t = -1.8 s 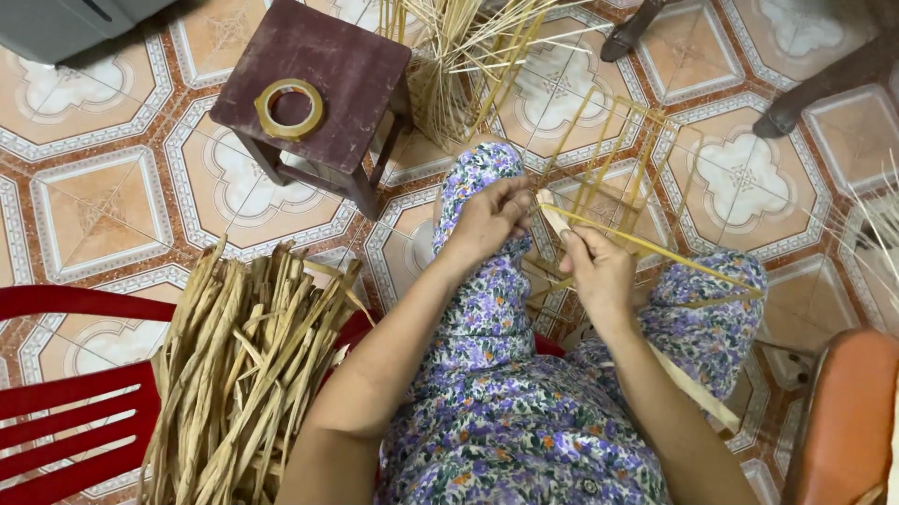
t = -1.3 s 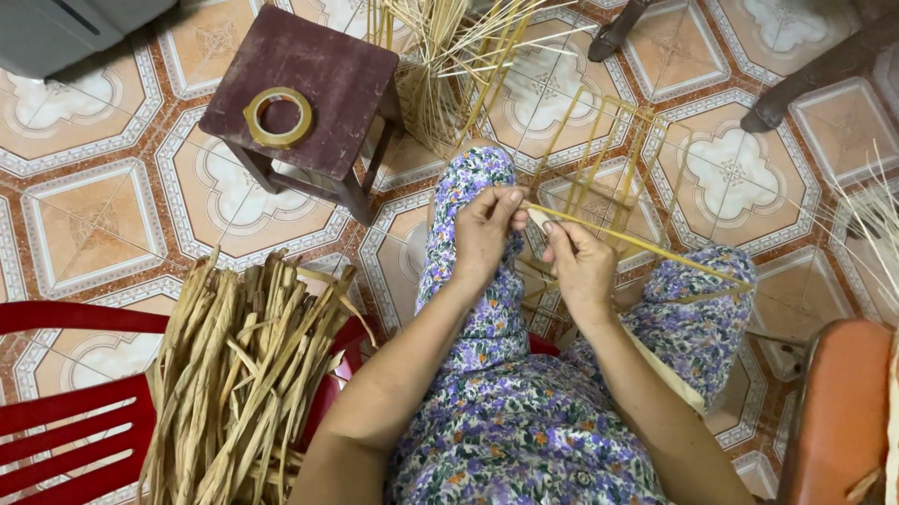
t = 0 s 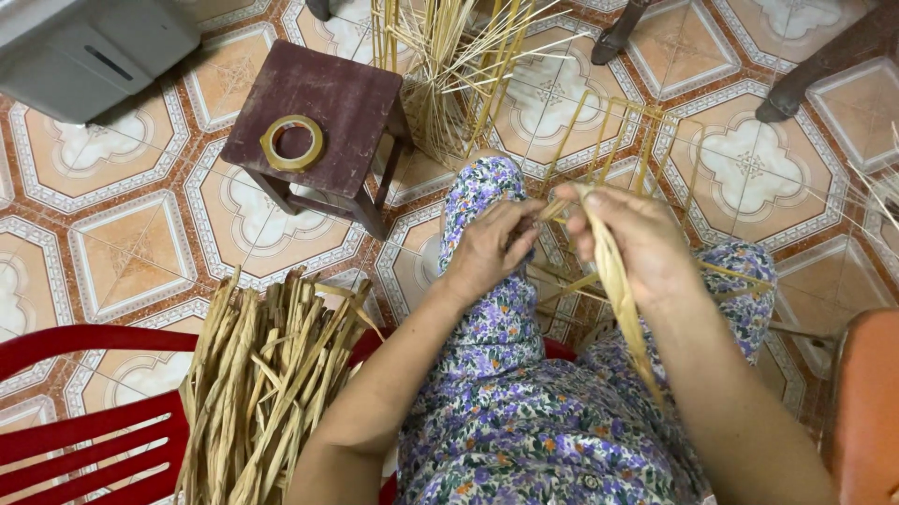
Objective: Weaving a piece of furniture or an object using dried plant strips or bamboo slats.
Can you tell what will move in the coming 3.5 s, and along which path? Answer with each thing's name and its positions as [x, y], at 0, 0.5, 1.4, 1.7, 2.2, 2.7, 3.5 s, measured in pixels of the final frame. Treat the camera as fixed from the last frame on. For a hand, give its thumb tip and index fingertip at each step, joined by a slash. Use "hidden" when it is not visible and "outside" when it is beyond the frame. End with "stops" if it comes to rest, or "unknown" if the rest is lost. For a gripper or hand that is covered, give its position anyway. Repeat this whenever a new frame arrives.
yellow wire basket frame: [639, 189] [624, 211] [619, 193] [631, 213] [671, 216] [667, 233] [652, 238]
flat dried plant strip: [611, 267] [611, 166] [615, 228] [678, 96] [560, 177] [547, 196] [534, 199]
left hand: [536, 228]/[542, 211] [545, 213]/[542, 203] [548, 221]/[559, 211] [548, 202]/[548, 221] [549, 199]/[556, 216] [534, 191]/[537, 210] [526, 177]/[533, 191]
right hand: [591, 199]/[565, 197] [833, 107]/[744, 100] [623, 158]/[594, 169] [822, 56]/[757, 72] [548, 181]/[551, 188] outside outside

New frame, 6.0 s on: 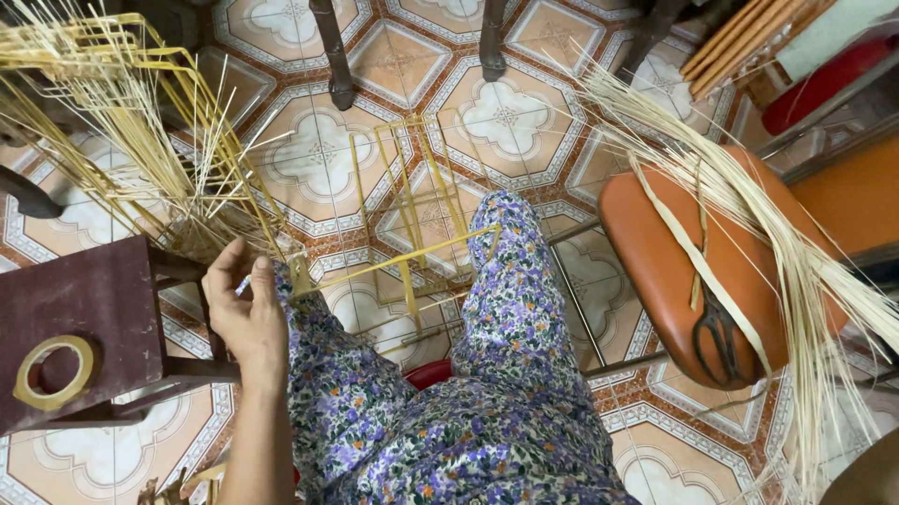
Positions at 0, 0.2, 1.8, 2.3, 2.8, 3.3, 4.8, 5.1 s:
thin pale rattan strand: hidden [829, 35] [283, 192] [403, 314] [433, 333] [438, 335] [390, 285] [391, 283]
left hand: [267, 258]/[247, 244] [388, 260]/[393, 246] [297, 198]/[310, 190] [334, 278]/[350, 267] [393, 311]/[409, 306] [411, 317]/[426, 314] [375, 274]/[381, 263] [374, 274]/[381, 264]

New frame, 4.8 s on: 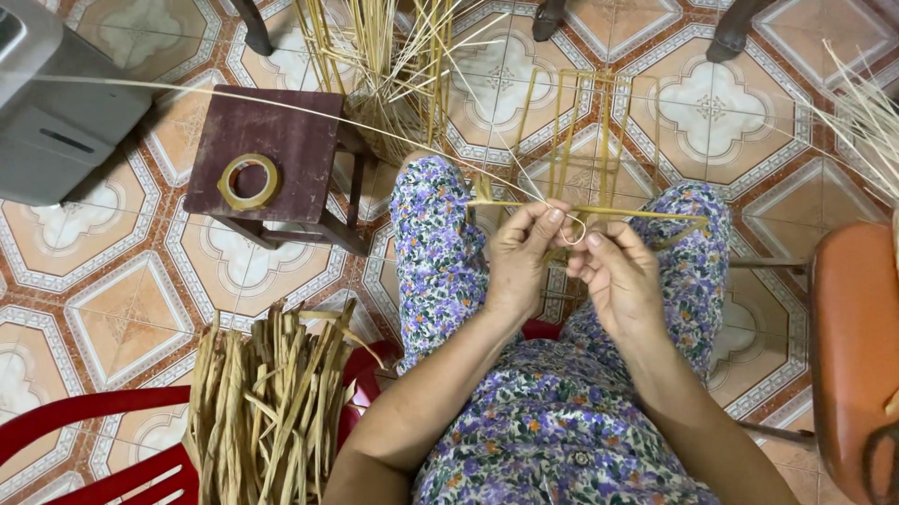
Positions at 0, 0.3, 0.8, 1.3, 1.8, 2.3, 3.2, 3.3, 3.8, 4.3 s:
yellow wire basket frame: [590, 182] [590, 182] [590, 182] [590, 182] [610, 191] [606, 193] [597, 182] [593, 180] [593, 187] [582, 185]
flat dried plant strip: [482, 185] [482, 185] [482, 185] [502, 165] [569, 118] [624, 64] [516, 173] [517, 205] [529, 247] [593, 151]
thin pale rattan strand: [562, 231] [564, 230] [515, 161] [618, 187] [738, 218] [608, 233] [610, 208] [596, 206] [574, 210] [523, 208]
left hand: [557, 214]/[566, 206] [556, 213]/[565, 207] [528, 211]/[530, 195] [514, 168]/[512, 180] [583, 173]/[602, 164] [609, 139]/[621, 106] [495, 212]/[496, 192] [496, 211]/[498, 191] [493, 214]/[495, 196] [518, 214]/[510, 207]
right hand: [593, 239]/[589, 234] [580, 241]/[578, 234] [786, 217]/[792, 224] unknown

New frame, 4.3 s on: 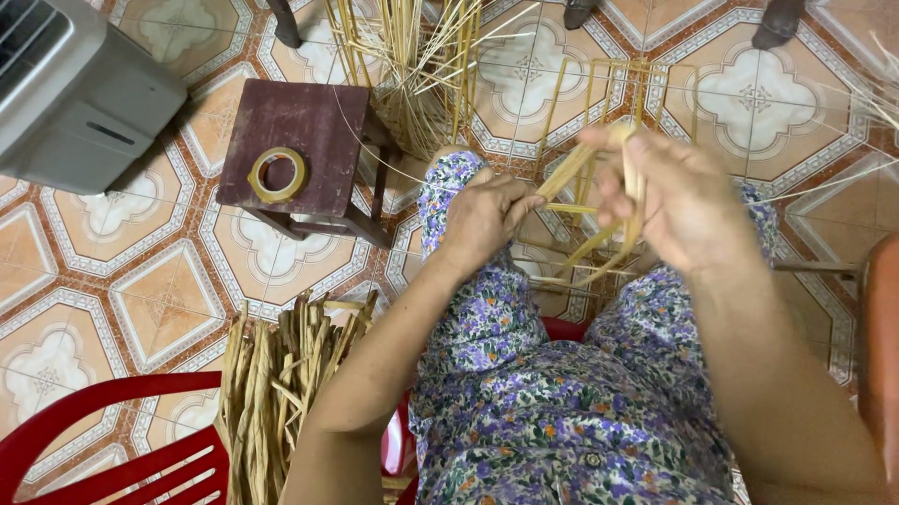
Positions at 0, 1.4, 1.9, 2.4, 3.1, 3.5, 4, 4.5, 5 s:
yellow wire basket frame: [611, 182] [621, 184] [627, 187] [621, 186] [621, 181] [614, 188] [612, 193] [665, 187] [660, 206]
flat dried plant strip: [625, 147] [562, 254] [609, 275] [588, 130] [582, 243] [635, 159] [578, 131] [562, 183] [562, 202]
thin pale rattan strand: [548, 205] [565, 210] [522, 198] [510, 201] [515, 193] [430, 218] [412, 214] [395, 210] hidden
left hand: [542, 211]/[535, 204] [585, 214]/[577, 211] [540, 162]/[540, 174] [548, 198]/[534, 195] [533, 187]/[530, 200] [532, 204]/[557, 202] [539, 217]/[536, 227] [560, 235]/[554, 241] [537, 233]/[533, 252]
right hand: [643, 138]/[592, 149] [567, 262]/[553, 275] [617, 275]/[598, 286] [733, 53]/[666, 70] [586, 241]/[571, 256] [647, 151]/[611, 162] [629, 144]/[614, 169] [558, 209]/[570, 220] outside

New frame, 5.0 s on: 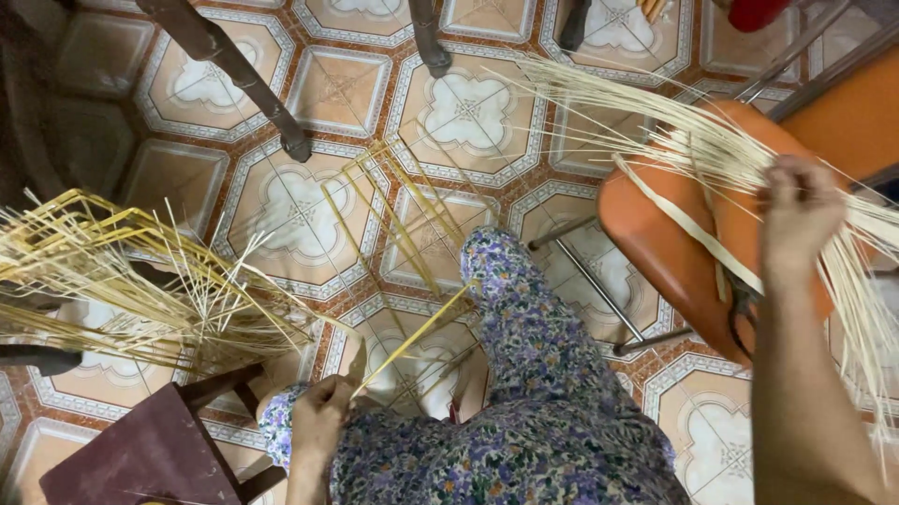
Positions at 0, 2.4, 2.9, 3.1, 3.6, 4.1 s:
yellow wire basket frame: [407, 274] [381, 298] [362, 309] stops
flat dried plant strip: [344, 337] [295, 352] [274, 372] [274, 372] [274, 372] hidden
thin pale rattan strand: hidden hidden [368, 312] [373, 377] [416, 423] [433, 430]
left hand: [347, 381]/[360, 394] [336, 376]/[341, 375] [298, 345]/[330, 319] [262, 375]/[299, 350] [291, 369]/[314, 339] [282, 361]/[289, 328]

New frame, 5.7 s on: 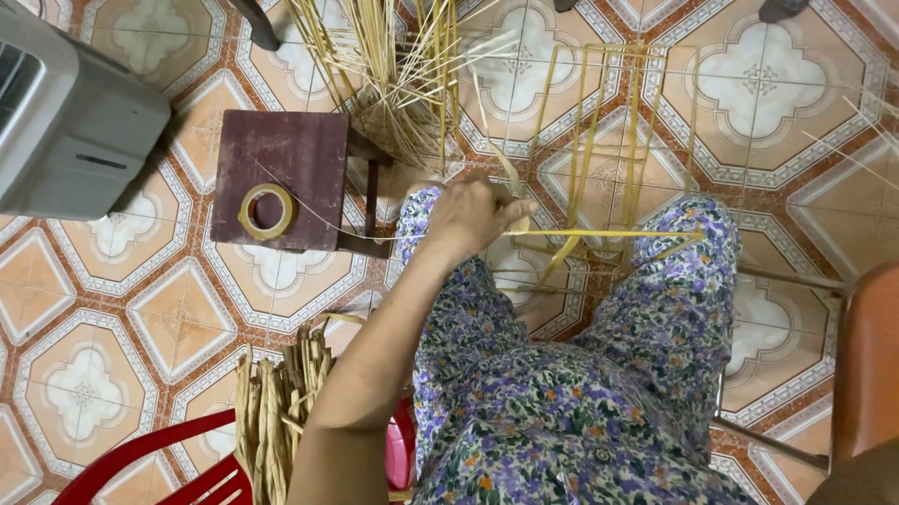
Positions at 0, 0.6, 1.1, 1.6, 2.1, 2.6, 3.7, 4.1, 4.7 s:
flat dried plant strip: [508, 175] [563, 216] [615, 248] [729, 129] [580, 155] [565, 190] [623, 276] [593, 135] [550, 253]
thin pale rattan strand: [485, 119] [527, 154] [634, 137] [823, 139] [545, 152] [524, 163] [521, 165] [520, 171] [532, 187]
left hand: [538, 211]/[502, 234] [559, 230]/[564, 217] [591, 258]/[618, 246] [735, 162]/[790, 130] [522, 200]/[532, 177] [531, 232]/[532, 220] [530, 240]/[536, 229] [544, 239]/[549, 212] [546, 237]/[542, 241]

